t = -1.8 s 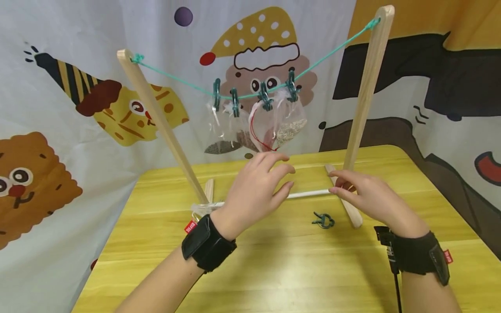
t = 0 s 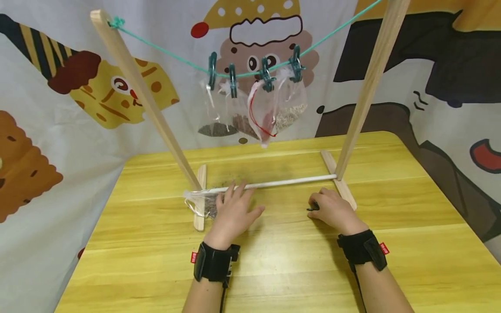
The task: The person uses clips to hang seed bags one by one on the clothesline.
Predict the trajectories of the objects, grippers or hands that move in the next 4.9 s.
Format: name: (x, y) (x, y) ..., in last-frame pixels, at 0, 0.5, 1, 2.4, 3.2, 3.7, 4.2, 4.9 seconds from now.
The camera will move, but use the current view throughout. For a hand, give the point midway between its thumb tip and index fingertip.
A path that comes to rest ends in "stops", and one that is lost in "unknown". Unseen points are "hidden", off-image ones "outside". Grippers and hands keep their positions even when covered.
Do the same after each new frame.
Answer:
teal plastic clip: (313, 207) (317, 221) (304, 215) (275, 203) (276, 202) (275, 202) (276, 200) (280, 195)
left hand: (263, 199) (272, 209) (281, 212) (275, 205) (276, 204) (274, 204) (274, 203) (203, 190)
right hand: (312, 212) (314, 214) (301, 204) (287, 202) (290, 208) (289, 207) (289, 206) (293, 202)

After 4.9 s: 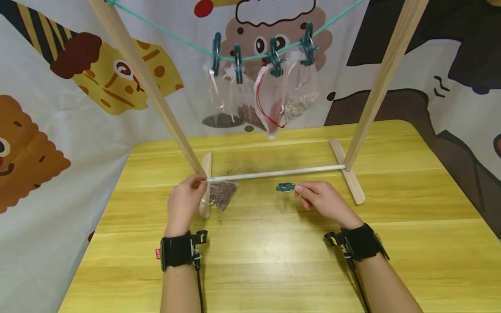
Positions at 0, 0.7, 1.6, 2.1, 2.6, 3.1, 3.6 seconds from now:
teal plastic clip: (287, 187) (287, 189) (298, 180) (302, 174) (289, 133) (274, 74) (232, 39)
sheer bag of brown seeds: (220, 193) (220, 193) (227, 195) (230, 185) (205, 160) (194, 132) (189, 105)
left hand: (207, 180) (195, 180) (223, 180) (221, 167) (191, 136) (179, 96) (180, 57)
right hand: (300, 194) (300, 194) (312, 188) (319, 185) (317, 146) (308, 82) (262, 35)

